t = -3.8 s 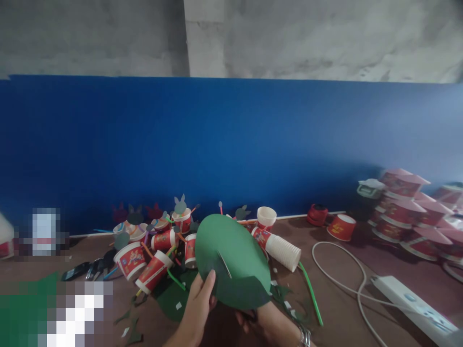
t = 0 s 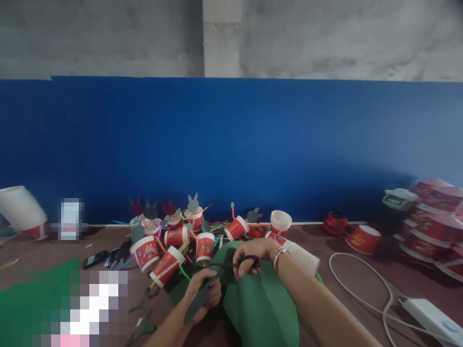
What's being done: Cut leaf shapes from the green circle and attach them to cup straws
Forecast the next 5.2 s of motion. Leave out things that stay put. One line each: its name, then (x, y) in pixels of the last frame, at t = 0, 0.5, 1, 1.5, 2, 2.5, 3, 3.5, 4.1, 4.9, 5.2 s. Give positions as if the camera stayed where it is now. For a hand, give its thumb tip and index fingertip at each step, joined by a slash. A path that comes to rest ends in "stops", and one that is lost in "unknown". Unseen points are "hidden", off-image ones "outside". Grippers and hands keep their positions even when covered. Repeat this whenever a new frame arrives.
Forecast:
black-handled scissors: (236, 264) (253, 251) (256, 267) (240, 280) (236, 284) stops
curved green paper strip: (200, 298) (220, 262) (217, 265) (206, 263) (200, 269) (199, 270) (199, 264) (200, 263) stops
left hand: (217, 270)/(208, 286) (200, 256)/(202, 255) (230, 272)/(227, 291) (219, 268)/(221, 295) (224, 270)/(219, 299) (223, 269)/(213, 297) (222, 265)/(224, 283) (220, 268)/(222, 280) (221, 269)/(221, 283) (223, 271)/(220, 271) (221, 271)/(216, 269)
right hand: (240, 278)/(236, 278) (246, 251)/(237, 251) (240, 268)/(244, 262) (229, 284)/(227, 287) (226, 290)/(226, 296) (225, 288)/(229, 297) (224, 288)/(229, 296) (224, 290)/(228, 297) (224, 293)/(227, 297) (224, 294)/(227, 300) (223, 294)/(228, 302)

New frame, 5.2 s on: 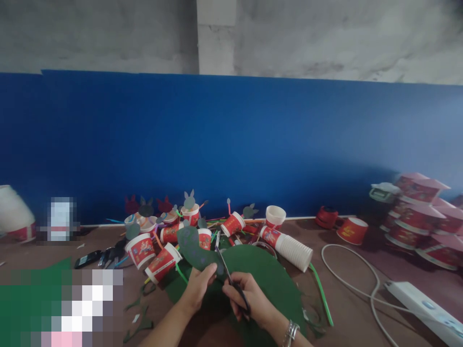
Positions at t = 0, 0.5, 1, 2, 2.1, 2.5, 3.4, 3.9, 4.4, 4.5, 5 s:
black-handled scissors: (231, 279) (231, 279) (243, 267) (231, 284) stops
curved green paper strip: (198, 254) (198, 253) (224, 259) (223, 232) (232, 236) (243, 253) (245, 255) stops
left hand: (218, 264)/(214, 263) (215, 264)/(210, 263) (236, 285)/(236, 281) (210, 252)/(207, 261) (214, 254)/(210, 264) (221, 261)/(215, 269) (220, 260)/(213, 269) (219, 259)/(214, 268) (221, 261)/(215, 270) stops
right hand: (220, 287)/(225, 294) (220, 288)/(226, 294) (235, 267)/(236, 274) (228, 303)/(226, 302) (228, 297)/(227, 297) (227, 294)/(227, 296) stops

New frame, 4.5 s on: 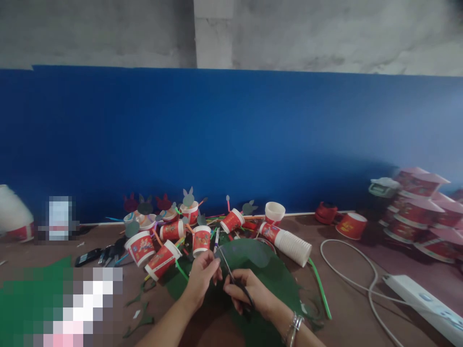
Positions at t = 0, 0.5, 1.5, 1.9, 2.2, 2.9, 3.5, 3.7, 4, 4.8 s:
black-handled scissors: (232, 277) (232, 277) (232, 277) (233, 277) (234, 277) (238, 280) (241, 284) (241, 283) (238, 270) (256, 254)
small green paper leaf: hidden hidden hidden hidden hidden hidden (223, 275) (223, 275) (219, 264) (220, 275)
left hand: (221, 258)/(215, 266) (222, 259)/(217, 267) (225, 263)/(218, 268) (225, 265)/(218, 268) (225, 265)/(219, 269) (224, 271)/(220, 272) (223, 275)/(222, 272) (223, 275)/(220, 272) (221, 264)/(216, 266) (221, 279)/(215, 275)
right hand: (223, 288)/(226, 291) (223, 289)/(227, 291) (224, 287)/(226, 291) (225, 286)/(226, 293) (227, 287)/(229, 295) (232, 292)/(235, 297) (236, 296)/(241, 300) (238, 298)/(241, 301) (232, 284)/(232, 280) (243, 256)/(246, 253)

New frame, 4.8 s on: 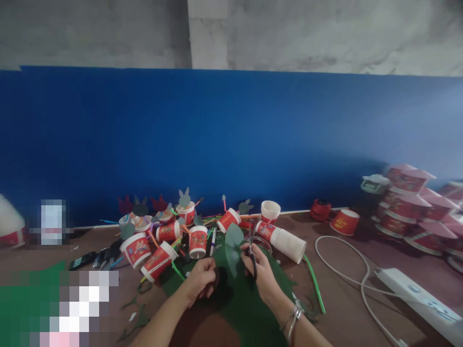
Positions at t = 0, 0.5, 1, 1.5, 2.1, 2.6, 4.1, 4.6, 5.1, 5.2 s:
black-handled scissors: (251, 253) (248, 256) (244, 260) (230, 270) stops
curved green paper strip: (233, 249) (231, 249) (226, 249) (199, 251) (200, 252) (200, 252) (199, 251) (199, 251) stops
left hand: (217, 278)/(211, 274) (211, 274)/(215, 277) (229, 266)/(224, 270) (216, 253)/(214, 262) (220, 258)/(220, 273) (219, 257)/(218, 266) (219, 256)/(222, 268) (219, 257)/(219, 271) (216, 256)/(214, 267) (215, 255)/(215, 260)
right hand: (239, 254)/(242, 252) (240, 262)/(240, 253) (236, 265)/(237, 254) (220, 277)/(220, 276) (221, 277)/(221, 279) (220, 277)/(224, 279) (220, 278)/(224, 283) stops

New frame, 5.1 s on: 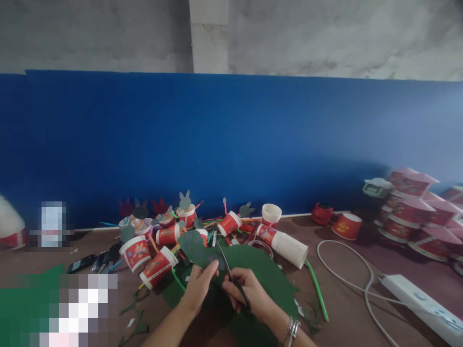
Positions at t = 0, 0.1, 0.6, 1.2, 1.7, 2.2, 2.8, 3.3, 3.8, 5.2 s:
black-handled scissors: (231, 277) (230, 277) (230, 277) (231, 276) (239, 264) (246, 265) (230, 280) stops
curved green paper strip: (201, 252) (202, 252) (202, 252) (202, 252) (207, 250) (238, 248) (215, 231) (233, 247) (234, 249) (236, 254)
left hand: (216, 260)/(215, 272) (215, 259)/(216, 265) (216, 260)/(217, 262) (217, 260)/(219, 264) (220, 263)/(220, 257) (224, 264)/(221, 271) (203, 251)/(202, 255) (212, 257)/(209, 264) (214, 260)/(210, 266) (216, 260)/(209, 269)
right hand: (220, 284)/(225, 289) (219, 285)/(226, 289) (220, 285)/(224, 288) (219, 286)/(226, 288) (228, 268)/(229, 272) (236, 260)/(238, 269) (226, 296)/(225, 296) (225, 291)/(225, 294) stops

